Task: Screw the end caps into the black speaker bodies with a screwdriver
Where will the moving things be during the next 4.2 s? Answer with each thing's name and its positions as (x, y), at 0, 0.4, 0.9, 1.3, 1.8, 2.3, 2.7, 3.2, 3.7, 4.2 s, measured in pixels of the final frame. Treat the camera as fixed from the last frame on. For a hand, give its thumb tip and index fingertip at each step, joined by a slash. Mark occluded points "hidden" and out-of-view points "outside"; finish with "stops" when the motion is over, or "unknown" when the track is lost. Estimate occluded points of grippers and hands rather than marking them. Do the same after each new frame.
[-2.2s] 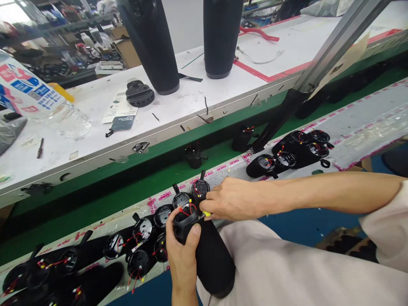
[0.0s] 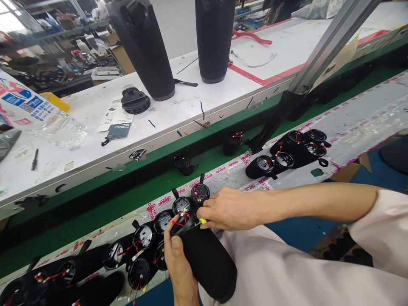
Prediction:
right hand: (203, 228)/(208, 218) (206, 224)/(211, 215) (209, 213)/(210, 215) (210, 211)/(208, 213) (209, 211)/(206, 212) (210, 211)/(207, 211) (211, 213)/(207, 213) (211, 211)/(210, 214) (211, 215)/(213, 217) (204, 224)/(208, 215)

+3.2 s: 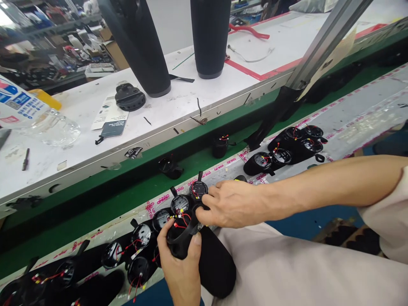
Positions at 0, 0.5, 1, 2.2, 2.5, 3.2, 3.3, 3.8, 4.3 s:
black cylindrical speaker body: (208, 255) (211, 255) (209, 252) (207, 253) (206, 255) (213, 252) (213, 251) (205, 240) (238, 180)
yellow and black screwdriver: hidden hidden (202, 220) (205, 217) (207, 217) (204, 219) (201, 219) (219, 187) (298, 158)
left hand: (192, 228)/(174, 221) (193, 225)/(177, 217) (194, 226)/(178, 213) (193, 225)/(177, 213) (196, 225)/(180, 214) (196, 223)/(181, 214) (194, 223)/(180, 214) (184, 214)/(172, 204) (245, 172)/(233, 153)
right hand: (209, 208)/(209, 211) (209, 212)/(211, 213) (203, 221)/(207, 212) (205, 221)/(210, 211) (205, 218)/(210, 210) (205, 217)/(206, 212) (203, 220)/(204, 212) (212, 193)/(213, 194) (286, 156)/(280, 165)

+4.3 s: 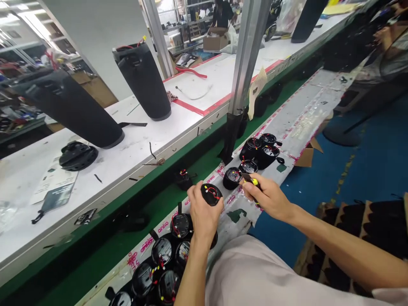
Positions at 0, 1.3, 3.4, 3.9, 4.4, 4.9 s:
black cylindrical speaker body: (210, 212) hidden (192, 222) stops
black cylindrical speaker body: hidden (182, 227) (198, 305) outside outside outside
yellow and black screwdriver: (252, 180) (193, 179) (186, 238) (187, 265) hidden hidden
left hand: (218, 198)/(202, 181) (162, 226)/(165, 206) (172, 296)/(158, 265) (165, 295)/(156, 262) (167, 291)/(156, 262) (176, 285)/(158, 267)
right hand: (241, 181)/(242, 187) (193, 214)/(182, 185) (175, 282)/(176, 244) (184, 273)/(188, 259) (186, 264)/(189, 258) (196, 249)/(194, 255)

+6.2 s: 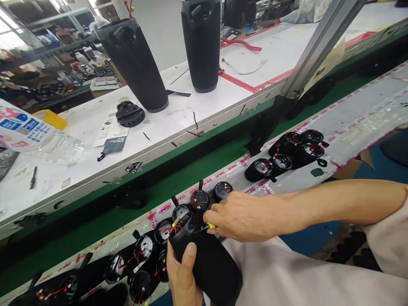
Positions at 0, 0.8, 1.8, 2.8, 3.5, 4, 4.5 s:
black cylindrical speaker body: (208, 261) (198, 256) (206, 263) (208, 266) (203, 267) (208, 266) (203, 268)
yellow and black screwdriver: (211, 225) (208, 233) (212, 218) (209, 226) (210, 208) (203, 231) (203, 231)
left hand: (189, 236)/(179, 223) (193, 233)/(163, 235) (172, 247)/(188, 226) (177, 246)/(181, 225) (166, 254)/(181, 233) (177, 257)/(181, 243) (186, 249)/(173, 236)
right hand: (210, 233)/(217, 225) (211, 235)/(214, 232) (210, 226)/(213, 220) (209, 229)/(213, 220) (205, 215)/(209, 215) (203, 241)/(209, 232) (202, 241)/(209, 234)

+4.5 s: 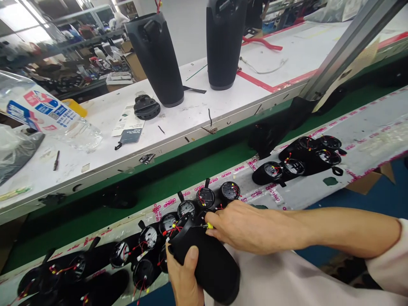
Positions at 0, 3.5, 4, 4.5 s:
yellow and black screwdriver: (210, 226) (221, 209) (225, 204) (220, 226)
right hand: (208, 235)/(216, 230) (212, 218)/(216, 210) (217, 213)/(218, 209) (219, 236)/(228, 229)

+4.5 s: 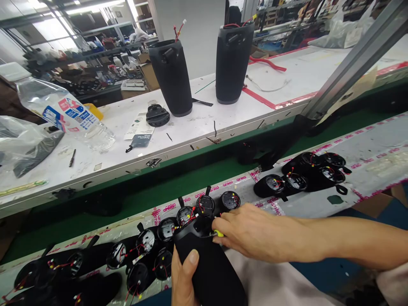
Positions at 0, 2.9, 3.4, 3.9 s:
black cylindrical speaker body: (210, 266) (243, 195) (250, 196) (250, 196)
yellow and black screwdriver: (219, 234) (240, 192) (226, 223) (220, 222)
right hand: (217, 244)/(227, 238) (227, 197)/(229, 194) (220, 253)/(209, 218) (222, 231)/(219, 227)

